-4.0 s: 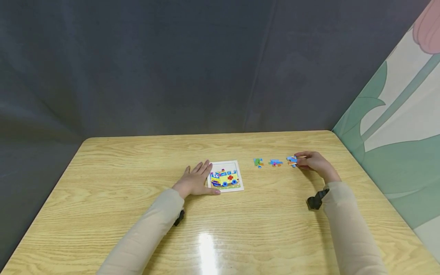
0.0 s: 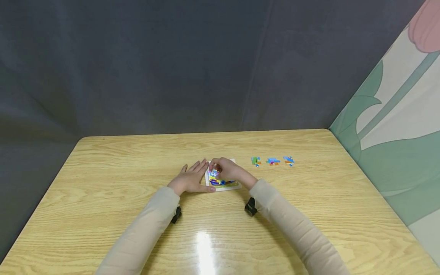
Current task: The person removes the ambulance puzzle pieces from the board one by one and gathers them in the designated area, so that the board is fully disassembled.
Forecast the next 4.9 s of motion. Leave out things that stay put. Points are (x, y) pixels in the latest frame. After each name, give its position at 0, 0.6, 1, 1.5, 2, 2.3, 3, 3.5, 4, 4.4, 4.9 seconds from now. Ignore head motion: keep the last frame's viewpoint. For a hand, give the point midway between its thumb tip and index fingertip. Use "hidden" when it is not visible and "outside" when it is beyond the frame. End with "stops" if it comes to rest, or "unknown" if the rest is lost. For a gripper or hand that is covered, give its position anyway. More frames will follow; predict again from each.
puzzle piece with ambulance eyes: (213, 173) (213, 173) (213, 174) (213, 173) (213, 174) (213, 174) (213, 174) (213, 174) (213, 174) (215, 172) (227, 169)
right hand: (219, 175) (218, 175) (218, 175) (217, 173) (217, 172) (217, 171) (219, 173) (220, 173) (220, 173) (222, 171) (235, 166)

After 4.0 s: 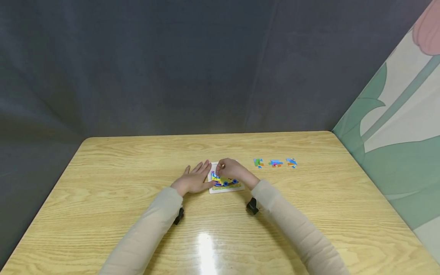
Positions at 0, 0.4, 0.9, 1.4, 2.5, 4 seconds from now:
puzzle piece with ambulance eyes: (215, 175) (217, 173) (229, 170) (243, 168) (262, 174) (267, 176)
right hand: (222, 174) (225, 172) (237, 168) (252, 166) (270, 171) (274, 171)

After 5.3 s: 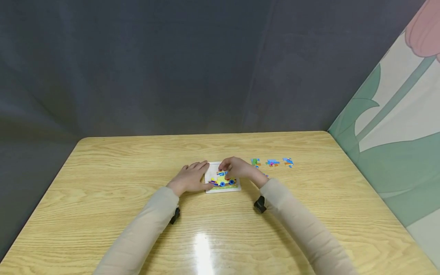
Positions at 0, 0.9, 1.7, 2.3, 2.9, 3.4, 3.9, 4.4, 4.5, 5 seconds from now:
yellow puzzle piece with window and siren: (221, 176) (221, 175) (221, 175) (222, 174) (221, 174) (225, 172) (240, 168) (258, 167) (261, 168) (273, 172)
right hand: (227, 175) (228, 176) (227, 176) (227, 175) (227, 171) (232, 169) (248, 164) (266, 163) (268, 163) (280, 166)

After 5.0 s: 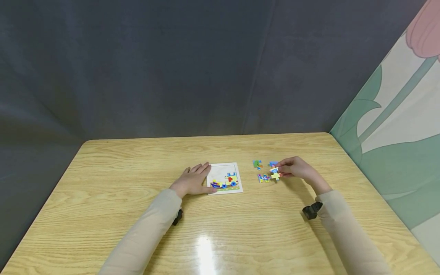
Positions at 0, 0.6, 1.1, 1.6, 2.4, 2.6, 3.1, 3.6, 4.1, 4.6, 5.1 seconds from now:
right hand: (282, 168) (286, 172) (286, 173) (287, 173) (285, 170) (278, 170) (255, 172) (241, 175) (236, 178) stops

